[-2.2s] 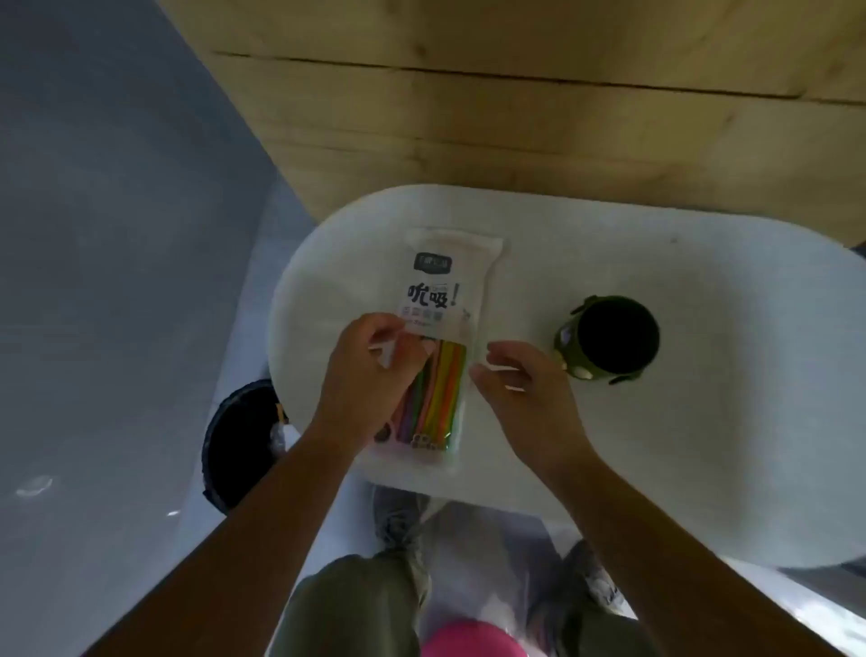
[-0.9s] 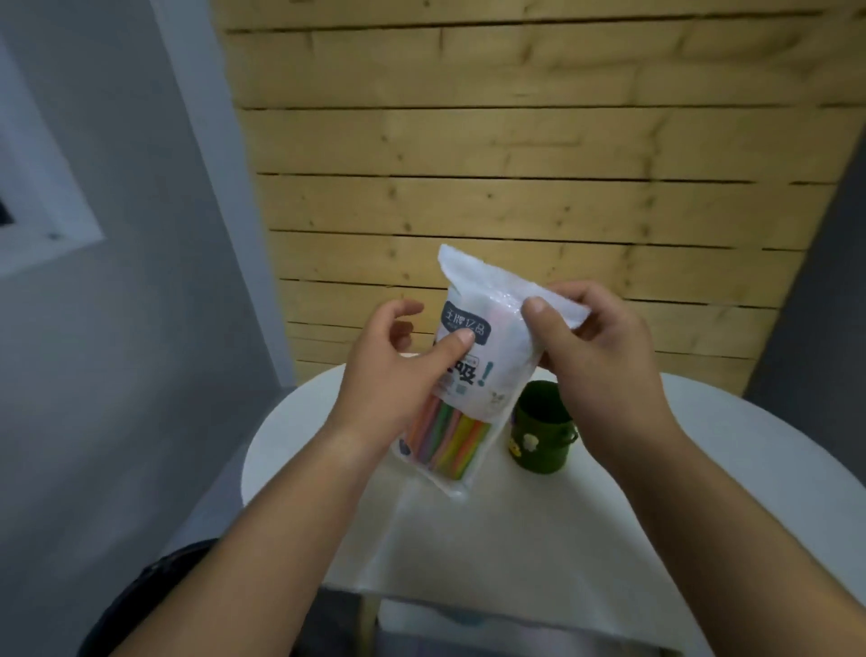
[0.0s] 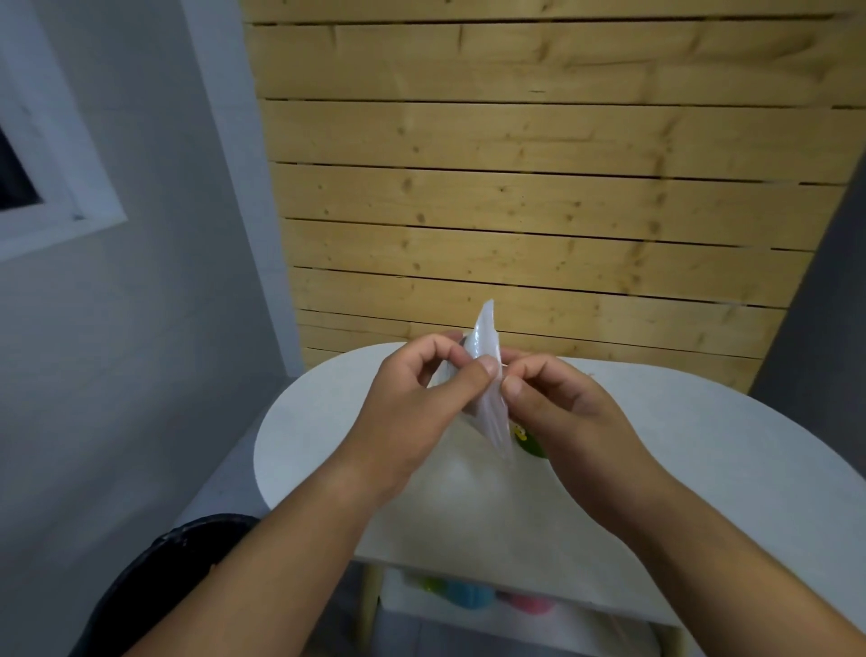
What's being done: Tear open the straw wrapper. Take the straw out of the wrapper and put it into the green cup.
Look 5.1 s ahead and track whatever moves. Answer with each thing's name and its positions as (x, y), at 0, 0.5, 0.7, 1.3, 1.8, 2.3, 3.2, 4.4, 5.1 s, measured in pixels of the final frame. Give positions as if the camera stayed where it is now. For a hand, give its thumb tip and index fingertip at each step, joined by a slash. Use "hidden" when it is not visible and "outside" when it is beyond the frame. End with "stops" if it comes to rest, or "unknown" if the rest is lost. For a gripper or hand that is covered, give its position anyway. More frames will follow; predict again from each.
white plastic straw package: (483, 375) (479, 380) (481, 380) (485, 385) (491, 379) (482, 387) (444, 367) (410, 346) (391, 347)
bunch of pink and orange straws: hidden hidden hidden hidden hidden hidden hidden (605, 339) (623, 326)
left hand: (493, 361)/(475, 377) (487, 362)/(475, 377) (484, 364)/(473, 378) (487, 380)/(497, 394) (460, 369)/(470, 389) (480, 401)/(481, 415) (431, 327)/(463, 328) (453, 336)/(456, 326) (427, 329)/(434, 321)
right hand: (498, 382)/(492, 395) (494, 395)/(491, 397) (492, 390)/(487, 398) (493, 385)/(479, 405) (535, 365)/(520, 377) (510, 370)/(488, 334) (575, 369)/(546, 367) (585, 352)/(572, 355) (619, 326)/(576, 345)

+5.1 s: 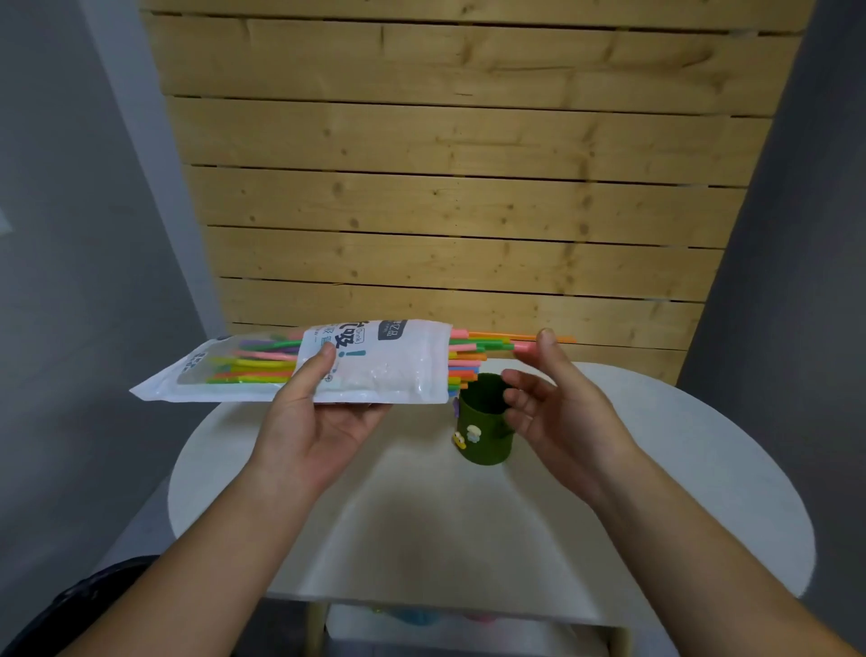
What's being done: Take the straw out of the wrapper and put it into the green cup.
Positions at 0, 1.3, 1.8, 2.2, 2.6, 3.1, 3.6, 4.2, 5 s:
white plastic straw package: (309, 364) (298, 374) (317, 374) (304, 371) (296, 369) (288, 374) (293, 374) (303, 375) (312, 373)
bunch of pink and orange straws: (511, 343) (542, 364) (550, 381) stops
bunch of green and yellow straws: hidden (467, 355) (495, 364) (497, 359) (509, 356) (553, 344) (609, 347) (558, 366) (583, 355)
right hand: (539, 332)/(504, 352) (551, 329)/(539, 354) (537, 356)/(515, 408) (523, 354)/(517, 363) (513, 344)/(484, 372) (590, 322)/(573, 331) (664, 323)/(642, 332) (559, 337)/(555, 365) (494, 362)/(490, 359)

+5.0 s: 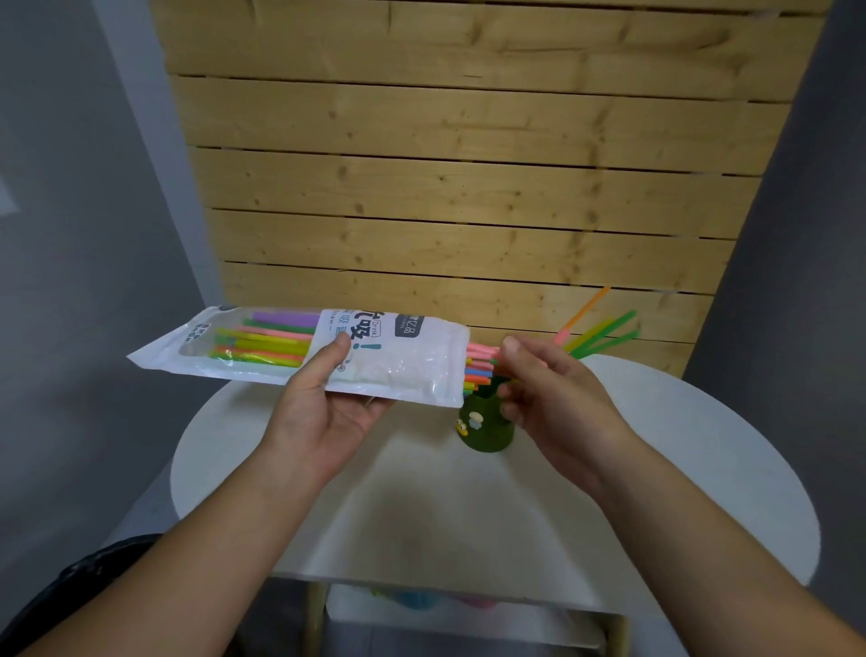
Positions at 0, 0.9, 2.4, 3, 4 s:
white plastic straw package: (314, 354) (300, 349) (299, 359) (308, 362) (252, 374)
bunch of pink and green straws: (484, 352) (509, 335) (590, 326) (545, 352) (620, 339)
left hand: (362, 336)/(368, 322) (345, 332)/(352, 319) (343, 340)/(350, 332) (364, 345)/(362, 339) (304, 344)/(299, 338)
right hand: (498, 346)/(493, 344) (530, 339)/(515, 343) (618, 310)/(593, 314) (529, 342)/(512, 342) (668, 325)/(653, 328)

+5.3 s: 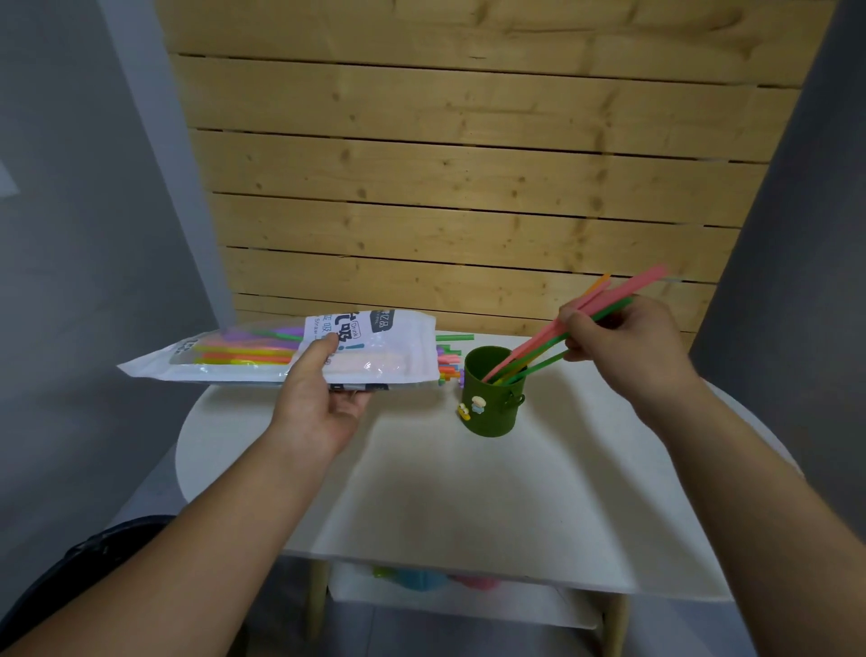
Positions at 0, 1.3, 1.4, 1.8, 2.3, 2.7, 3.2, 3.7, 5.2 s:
white plastic straw package: (298, 351) (305, 352) (304, 351) (305, 352) (305, 348) (324, 343) (306, 342) (300, 342) (303, 348)
bunch of pink and green straws: (579, 320) (543, 331) (545, 332) (557, 338) (581, 335) stops
bunch of green, purple and pink straws: hidden hidden hidden hidden (467, 355) (479, 371) (484, 360) (483, 351) (535, 313)
left hand: (351, 335)/(347, 331) (360, 333)/(356, 330) (359, 333)/(355, 329) (360, 334)/(356, 332) (363, 330)/(359, 324) (376, 328)/(380, 319) (361, 326)/(361, 315) (357, 324)/(353, 317) (356, 332)/(354, 330)
right hand: (569, 307)/(564, 315) (515, 331)/(516, 345) (519, 324)/(525, 336) (532, 329)/(538, 338) (514, 357)/(508, 388) (479, 367)/(471, 373) (509, 365)/(504, 359) (474, 348)/(458, 364) (545, 294)/(535, 310)

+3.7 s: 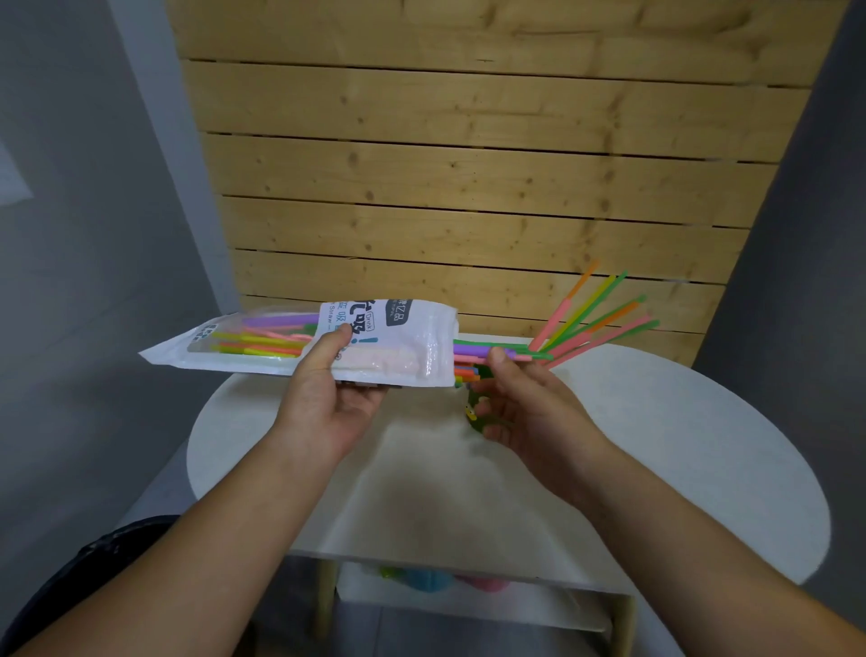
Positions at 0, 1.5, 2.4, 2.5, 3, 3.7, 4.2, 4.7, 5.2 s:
white plastic straw package: (311, 343) (315, 349) (312, 361) (313, 360) (312, 357) (314, 355) (308, 354) (309, 354) (323, 347)
bunch of green, purple and pink straws: (494, 352) (545, 314) (652, 337) (653, 340) (637, 338) (599, 328) (566, 329) (562, 325) (579, 328)
bunch of pink and yellow straws: hidden hidden hidden hidden hidden hidden hidden (468, 364) (486, 369)
left hand: (368, 326)/(364, 319) (367, 333)/(365, 331) (366, 342)/(365, 341) (367, 342)/(366, 341) (367, 339)/(363, 339) (367, 337)/(364, 336) (360, 337)/(356, 335) (363, 337)/(361, 334) (375, 331)/(375, 322)
right hand: (486, 349)/(468, 365) (556, 295)/(546, 311) (701, 313)/(698, 326) (698, 314)/(692, 330) (672, 303)/(668, 328) (603, 295)/(607, 328) (544, 322)/(550, 334) (550, 323)/(557, 325) (508, 357)/(496, 371)

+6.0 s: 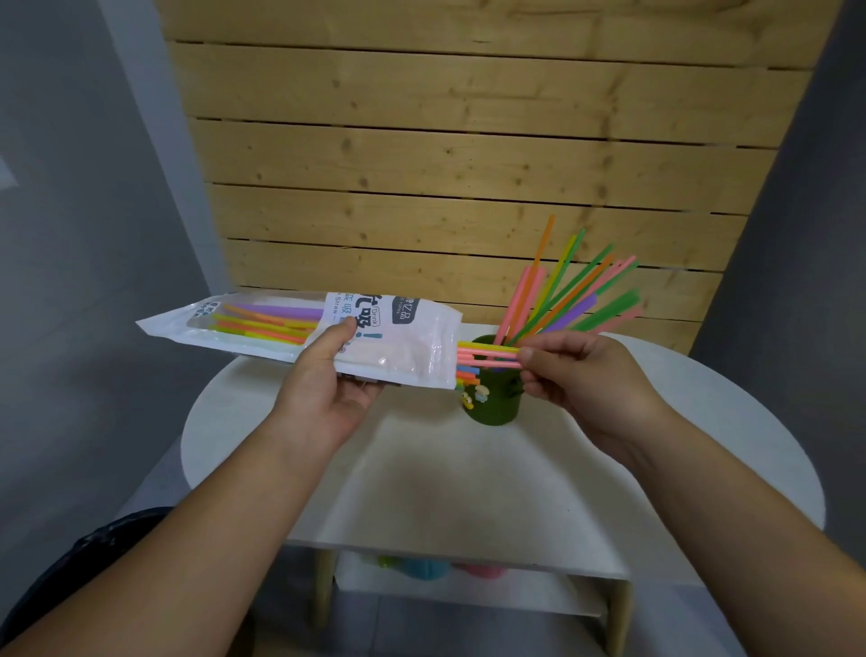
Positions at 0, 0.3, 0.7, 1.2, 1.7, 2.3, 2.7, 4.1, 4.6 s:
white plastic straw package: (314, 336) (306, 332) (319, 338) (288, 346) (295, 342) (304, 343) stops
bunch of pink and yellow straws: (490, 355) (494, 334) (511, 328) (556, 339) (626, 318) (563, 328) (582, 314) stops
bunch of orange, pink and blue straws: hidden hidden hidden hidden (445, 346) (455, 354) (453, 357) (486, 341) (512, 339)
left hand: (371, 321)/(369, 314) (362, 319)/(358, 310) (371, 324)/(369, 318) (344, 333)/(341, 327) (351, 327)/(348, 318) (359, 329)/(356, 322) stops
right hand: (521, 356)/(515, 349) (500, 345)/(487, 358) (515, 314)/(485, 331) (579, 331)/(576, 327) (641, 299)/(631, 302) (555, 314)/(552, 322) (538, 332)/(567, 341) (494, 350)/(481, 365) (526, 319)/(505, 334)

